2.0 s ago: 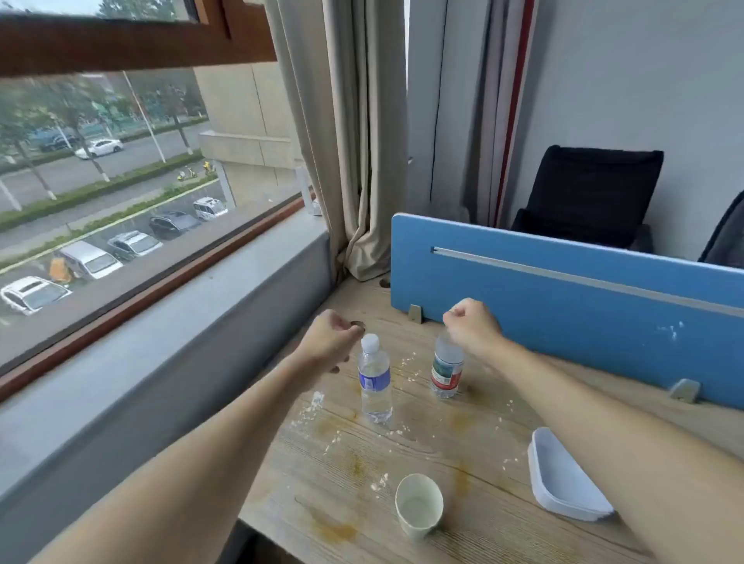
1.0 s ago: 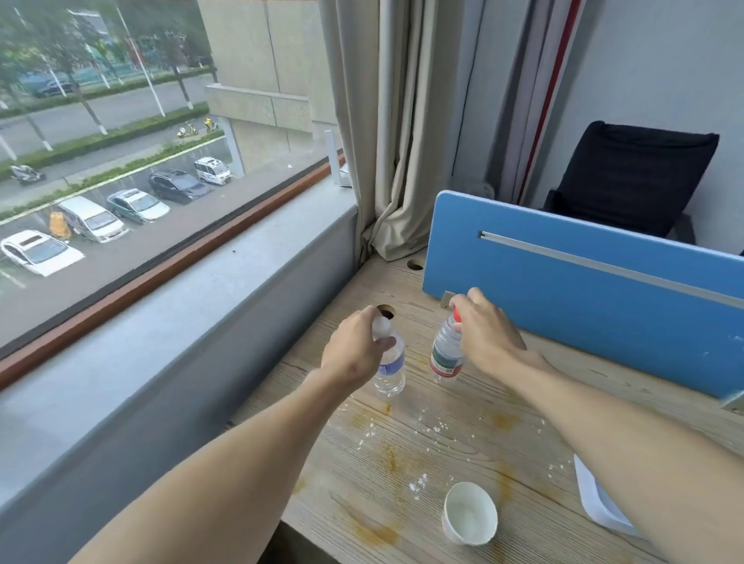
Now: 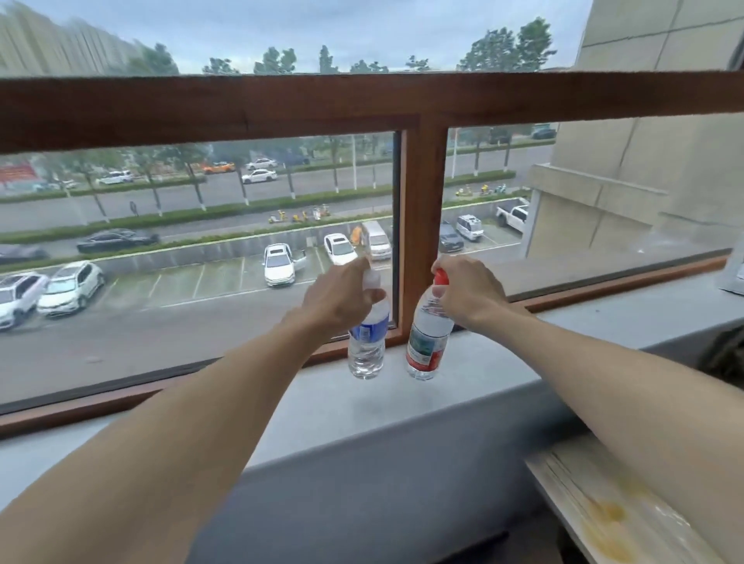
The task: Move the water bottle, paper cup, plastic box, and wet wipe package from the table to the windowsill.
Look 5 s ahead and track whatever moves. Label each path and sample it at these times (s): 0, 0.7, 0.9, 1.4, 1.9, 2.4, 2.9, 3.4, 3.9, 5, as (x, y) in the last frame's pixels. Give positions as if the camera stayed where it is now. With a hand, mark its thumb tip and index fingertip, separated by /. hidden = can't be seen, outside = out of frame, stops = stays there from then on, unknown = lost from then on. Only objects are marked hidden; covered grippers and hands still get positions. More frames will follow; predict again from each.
water bottle with blue label and white cap: (369, 328) (326, 332) (326, 329) stops
water bottle with red cap: (430, 328) (380, 328) (378, 326) (375, 319) stops
paper cup: outside outside outside outside outside outside outside outside outside (333, 389)
white plastic box: outside outside outside outside outside outside outside outside outside (390, 380)
left hand: (385, 291)/(369, 274) (331, 326)/(320, 290) (330, 321)/(318, 284) (331, 317)/(321, 278) (316, 310)/(307, 290) (595, 419)/(603, 427) outside outside outside (325, 390)/(323, 392)
right hand: (437, 287)/(435, 273) (377, 325)/(375, 275) (383, 323)/(372, 273) (386, 315)/(366, 263) (400, 314)/(387, 260) (661, 442)/(641, 405) outside outside outside (407, 415)/(405, 414)

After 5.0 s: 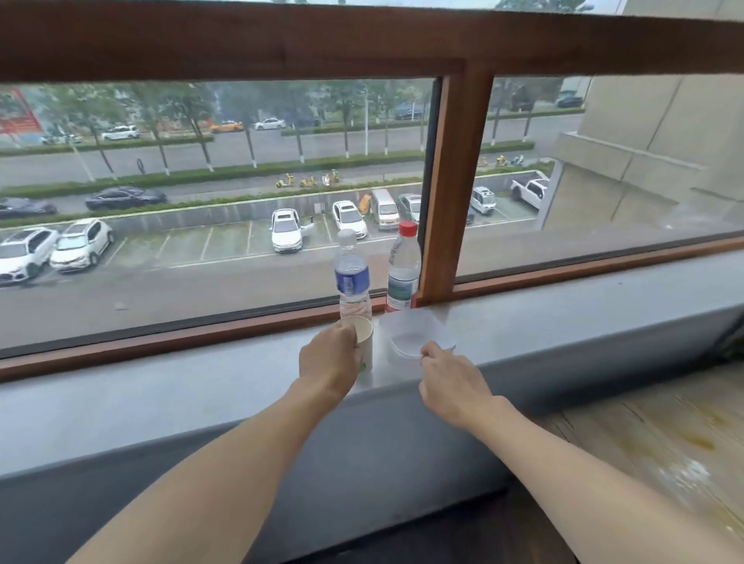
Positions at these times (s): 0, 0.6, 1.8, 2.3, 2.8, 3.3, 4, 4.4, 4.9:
left hand: (353, 343)/(351, 345) (367, 344)/(360, 331) outside unknown
right hand: (433, 371)/(429, 370) (422, 387)/(414, 372) outside unknown

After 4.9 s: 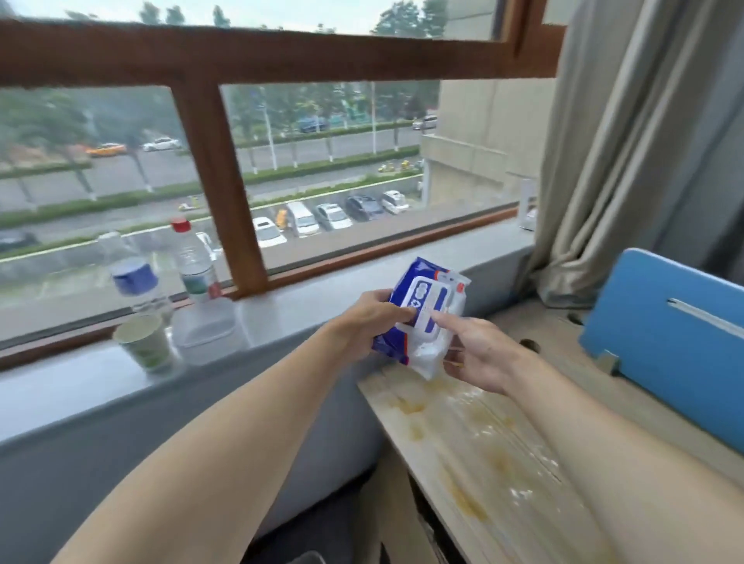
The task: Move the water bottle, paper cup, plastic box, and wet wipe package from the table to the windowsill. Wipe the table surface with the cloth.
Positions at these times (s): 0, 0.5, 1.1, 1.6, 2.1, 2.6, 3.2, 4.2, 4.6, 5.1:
blue and white wet wipe package: (423, 316) (335, 297) (280, 295) (266, 290) (266, 294) hidden hidden hidden hidden hidden
left hand: (415, 318)/(418, 307) (273, 342)/(283, 340) (282, 349)/(282, 347) (284, 349)/(284, 349) (336, 358)/(339, 354) (662, 547)/(673, 551) outside outside outside outside
right hand: (430, 313)/(421, 317) (322, 300)/(335, 301) (293, 325)/(292, 310) (288, 311)/(290, 293) (357, 339)/(359, 322) (697, 557)/(673, 525) unknown

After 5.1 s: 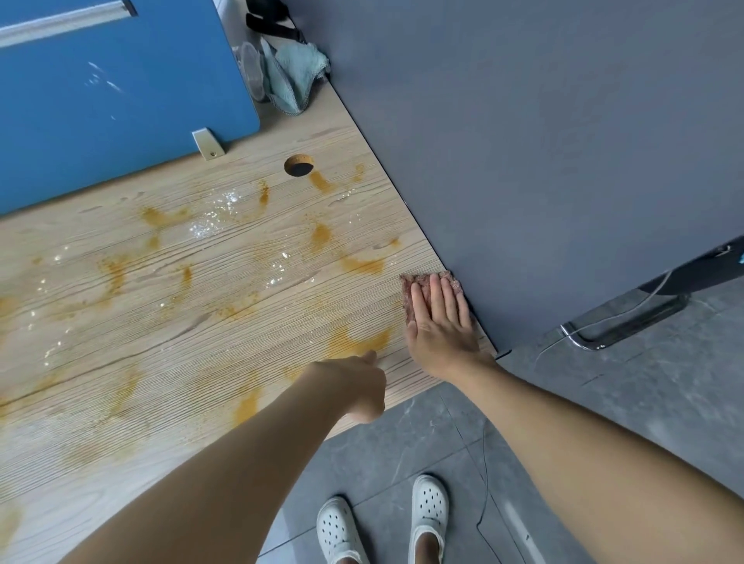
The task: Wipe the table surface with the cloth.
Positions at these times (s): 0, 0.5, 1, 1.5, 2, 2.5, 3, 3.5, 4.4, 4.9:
pinkish-brown cloth: (430, 300) (419, 300) (413, 279) (411, 273) (402, 280) (402, 258) (400, 244) (395, 235) (387, 216) (381, 210)
left hand: (366, 396)/(372, 387) (376, 389)/(374, 386) (393, 288)/(405, 270) (423, 288)/(430, 252) (408, 290)/(411, 256) (414, 264)/(413, 230) (414, 250)/(414, 218) (404, 240)/(404, 209) (395, 220)/(395, 191) (386, 213)/(385, 187)
right hand: (412, 317)/(418, 281) (406, 318)/(404, 280) (441, 310)/(440, 265) (443, 304)/(442, 272) (441, 307)/(441, 272) (439, 305)/(438, 275) (431, 288)/(427, 268) (425, 291)/(425, 272) (412, 276)/(411, 255) (397, 262)/(400, 233)

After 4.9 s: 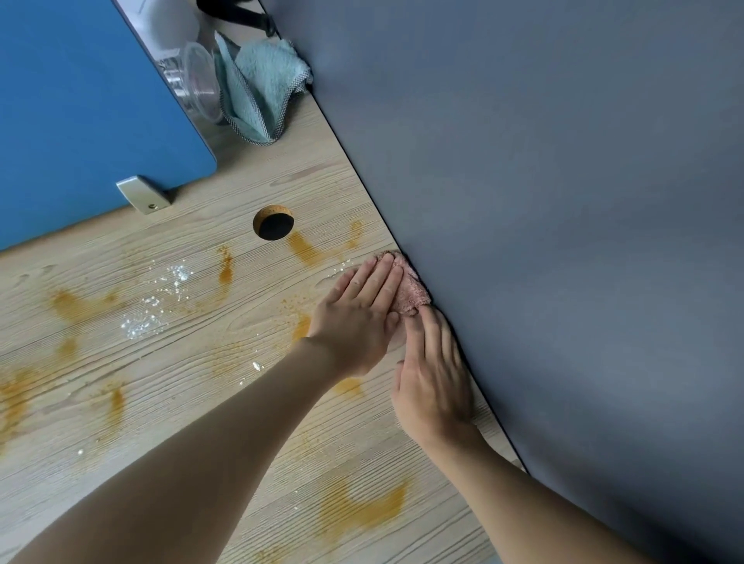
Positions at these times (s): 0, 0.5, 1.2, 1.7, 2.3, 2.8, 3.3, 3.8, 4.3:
pinkish-brown cloth: (385, 286) (360, 278) (361, 242) (353, 237) (347, 232) (347, 200) (335, 189) (313, 203) (306, 212)
left hand: (394, 307)/(392, 261) (374, 300)/(371, 255) (373, 260)/(369, 217) (376, 254)/(364, 212) (360, 250)/(354, 206) (369, 216)/(358, 179) (347, 206)/(341, 169) (324, 224)/(317, 183) (320, 229)/(313, 187)
right hand: (409, 365)/(411, 321) (383, 337)/(389, 301) (383, 327)/(390, 286) (373, 305)/(390, 269) stops

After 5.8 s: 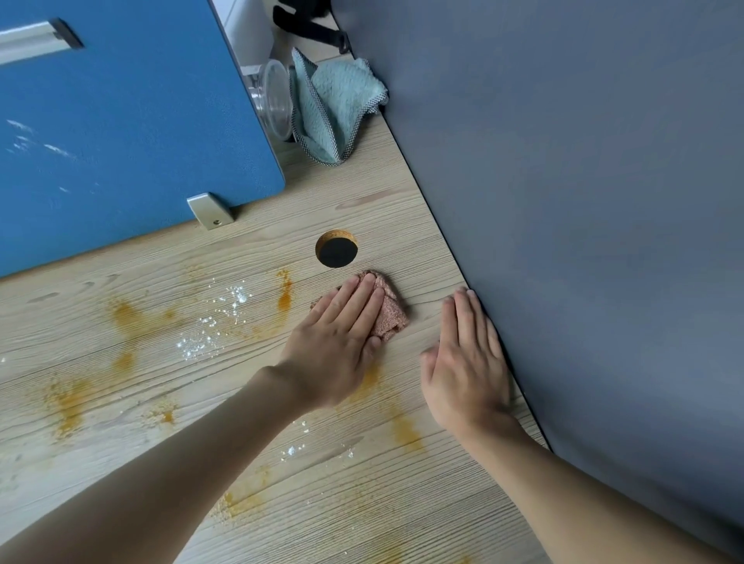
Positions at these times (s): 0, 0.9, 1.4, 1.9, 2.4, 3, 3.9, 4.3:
pinkish-brown cloth: (362, 308) (363, 338) (387, 351) (378, 382) (388, 412) (398, 441) (421, 496) (444, 513)
left hand: (377, 335)/(376, 282) (382, 365)/(386, 309) (406, 379)/(410, 320) (400, 410)/(400, 354) (408, 448)/(410, 385) (422, 467)/(420, 404) (447, 526)/(444, 455) (468, 547)/(468, 475)
right hand: (437, 350)/(454, 304) (463, 384)/(461, 336) (461, 385)/(460, 335) (496, 453)/(487, 398) (492, 453)/(486, 399) (496, 459)/(487, 401) (523, 514)/(508, 452) (522, 514)/(508, 452)

